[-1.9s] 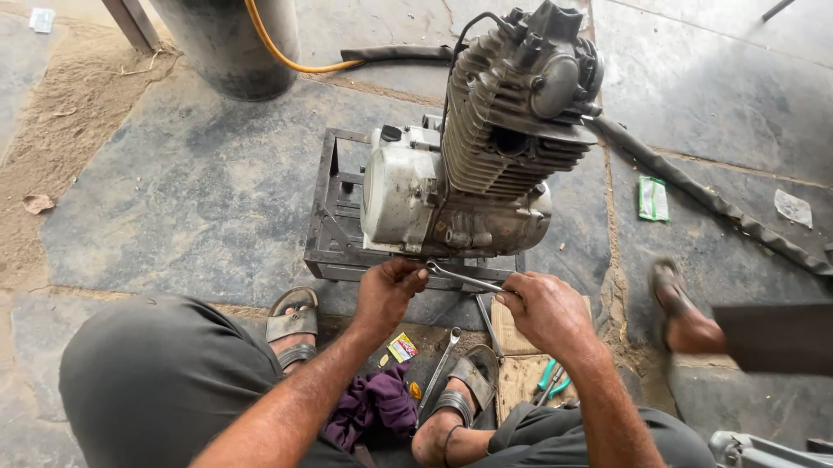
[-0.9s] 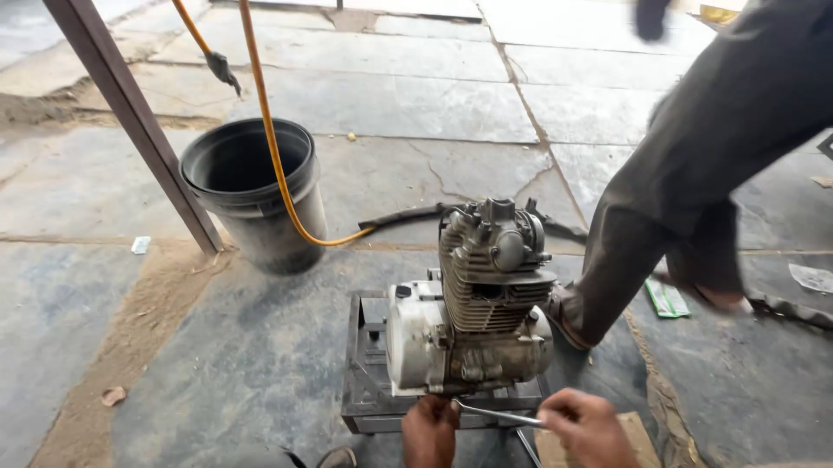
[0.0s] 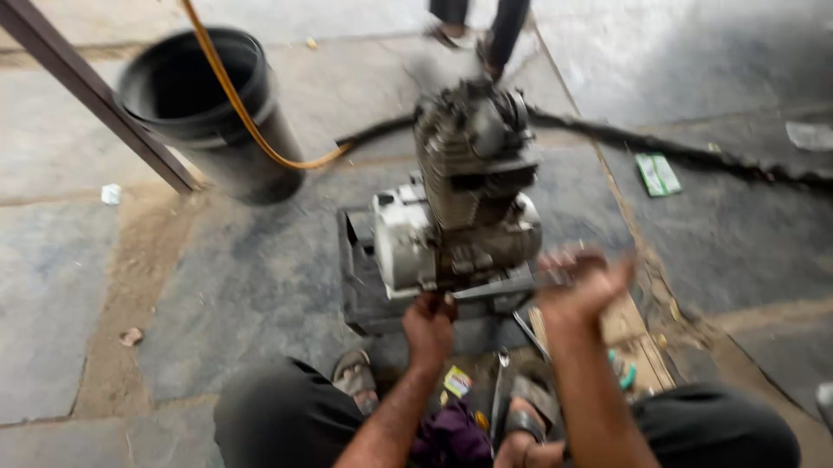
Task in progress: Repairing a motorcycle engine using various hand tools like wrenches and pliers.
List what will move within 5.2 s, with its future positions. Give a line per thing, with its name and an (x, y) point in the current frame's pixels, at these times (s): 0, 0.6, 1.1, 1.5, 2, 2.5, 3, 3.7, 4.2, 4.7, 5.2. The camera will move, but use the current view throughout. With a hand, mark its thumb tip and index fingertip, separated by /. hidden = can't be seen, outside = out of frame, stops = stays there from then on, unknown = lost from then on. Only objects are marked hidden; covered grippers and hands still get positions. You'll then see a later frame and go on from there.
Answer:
long silver offset ring wrench: (510, 286) (390, 330) (511, 308) (512, 309) (504, 327) (514, 277) (558, 199) (583, 205) (540, 239) (569, 237) (539, 272)
left hand: (447, 296)/(447, 300) (448, 302)/(445, 295) (445, 299)/(442, 293) (451, 302)/(454, 300) (457, 294)/(456, 296) (454, 294)/(459, 299) (465, 297)/(451, 295) (462, 291)/(454, 298) (445, 281)/(456, 295) (462, 297)/(446, 289) (456, 290)/(446, 299)
right hand: (629, 265)/(577, 261) (352, 341)/(352, 349) (551, 291)/(543, 293) (565, 298)/(554, 302) (524, 327)/(500, 332) (486, 283)/(482, 283) (524, 214)/(520, 220) (549, 217)/(551, 222) (513, 251)/(518, 256) (539, 244)/(543, 247) (521, 268)/(530, 267)

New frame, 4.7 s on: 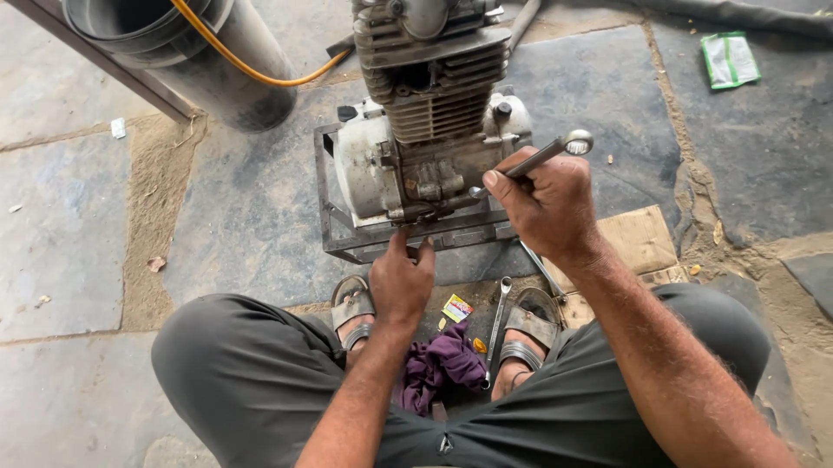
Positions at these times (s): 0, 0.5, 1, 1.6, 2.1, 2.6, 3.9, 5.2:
long silver offset ring wrench: (527, 165) (488, 209) (461, 229) (456, 228) (450, 230) (455, 233) (472, 222) (455, 212)
left hand: (425, 238)/(411, 229) (421, 230)/(411, 240) (412, 224)/(407, 233) (417, 238)/(405, 241) (406, 232)/(400, 239) (422, 238)/(413, 249) (417, 233)/(430, 247) (408, 233)/(426, 245)
right hand: (489, 175)/(496, 179) (466, 205)/(478, 203) (449, 220)/(460, 219) (458, 229)/(460, 226) (455, 232)/(456, 229) (447, 233)/(457, 235) (450, 227)/(456, 229) (448, 202)/(463, 223)

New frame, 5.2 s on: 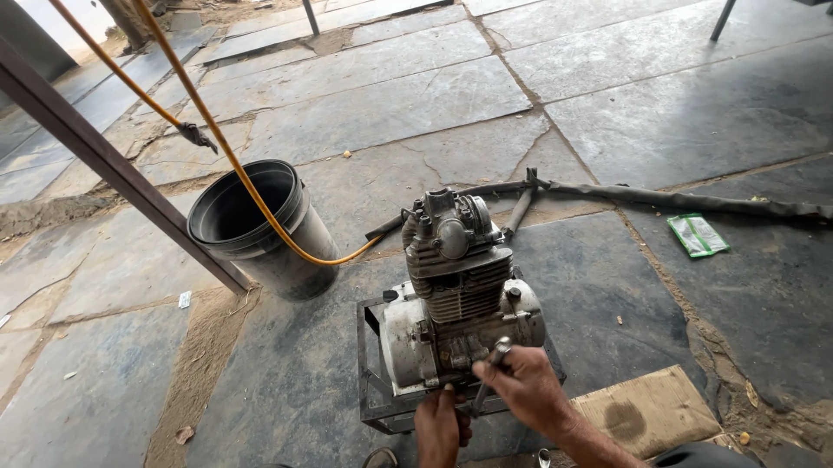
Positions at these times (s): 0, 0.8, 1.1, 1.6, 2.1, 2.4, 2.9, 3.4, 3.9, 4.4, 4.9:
long silver offset ring wrench: (488, 374) (498, 429) (496, 452) (510, 422) (528, 400) (528, 397) (516, 413) (531, 417) (532, 400) (511, 421) (526, 401)
left hand: (444, 390)/(462, 402) (444, 386)/(454, 399) (441, 390)/(449, 407) (465, 414)/(461, 409) (472, 411)/(470, 407) (479, 403)/(484, 407) (470, 399)/(474, 403) (469, 400)/(476, 408) (468, 394)/(477, 407) (469, 401)/(473, 410) (466, 389)/(471, 402)
right hand: (481, 365)/(496, 384) (539, 451)/(487, 441) outside (515, 438)/(521, 416) (526, 409)/(539, 407) (532, 403)/(536, 396) (502, 435)/(514, 440) (527, 430)/(527, 417) (508, 411)/(511, 401) (502, 431)/(510, 431) (503, 407)/(506, 398)

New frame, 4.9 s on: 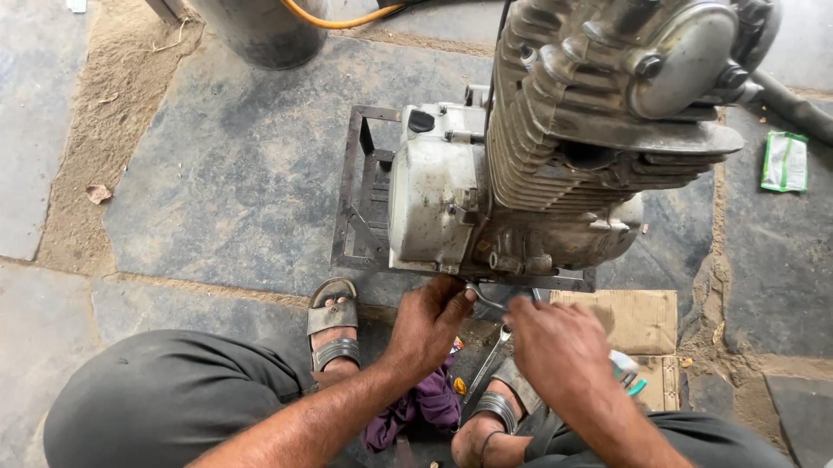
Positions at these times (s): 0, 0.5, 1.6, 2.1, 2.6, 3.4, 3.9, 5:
long silver offset ring wrench: (540, 325) (533, 338) (516, 336) (494, 324) (519, 341) (509, 321) (516, 328) (503, 318)
left hand: (472, 290)/(467, 301) (469, 297)/(466, 304) (464, 300)/(459, 313) (465, 302)/(458, 312) (466, 305)/(457, 312) (467, 310)/(458, 310) (465, 306)/(460, 304) (461, 300)/(456, 311)
right hand: (509, 322)/(512, 310) (516, 343)/(514, 332) (501, 335)/(509, 326) (492, 333)/(496, 339) (505, 341)/(510, 326) (514, 336)/(516, 332) (506, 332)/(526, 336) (494, 325)/(497, 305)

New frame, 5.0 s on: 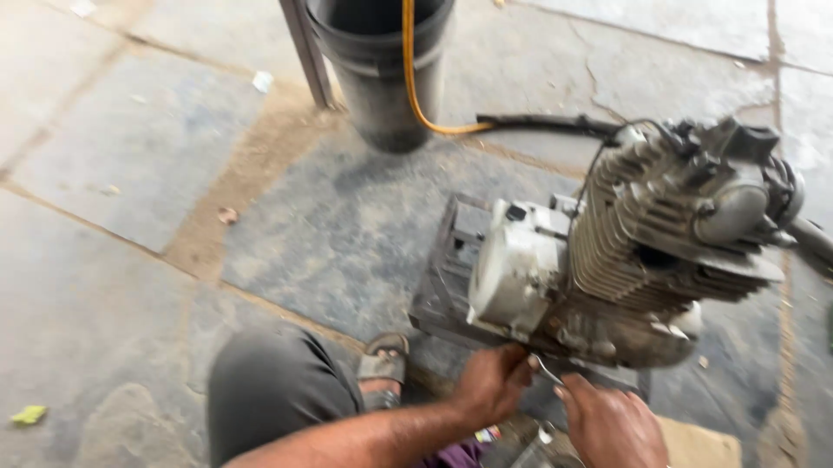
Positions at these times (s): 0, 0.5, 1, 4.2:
long silver offset ring wrench: (570, 390) (559, 380) (551, 372) (526, 392)
left hand: (537, 359)/(528, 370) (535, 359)/(521, 359) (524, 350)/(514, 353) (494, 370)/(492, 371)
right hand: (561, 393)/(565, 378) (524, 373)/(520, 357) (549, 374)/(564, 374) (546, 399)/(548, 399)

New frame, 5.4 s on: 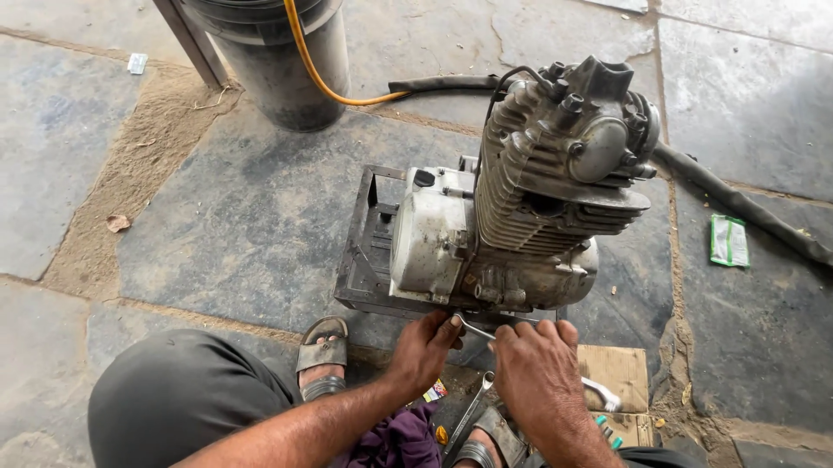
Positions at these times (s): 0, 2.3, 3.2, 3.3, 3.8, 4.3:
long silver offset ring wrench: (531, 358) hidden (536, 338) (535, 340) (508, 351) (534, 371)
left hand: (459, 315)/(458, 333) (434, 317)/(433, 324) (459, 304)/(457, 312) (459, 303)/(457, 311) (460, 304)/(457, 312) (457, 322)/(456, 322)

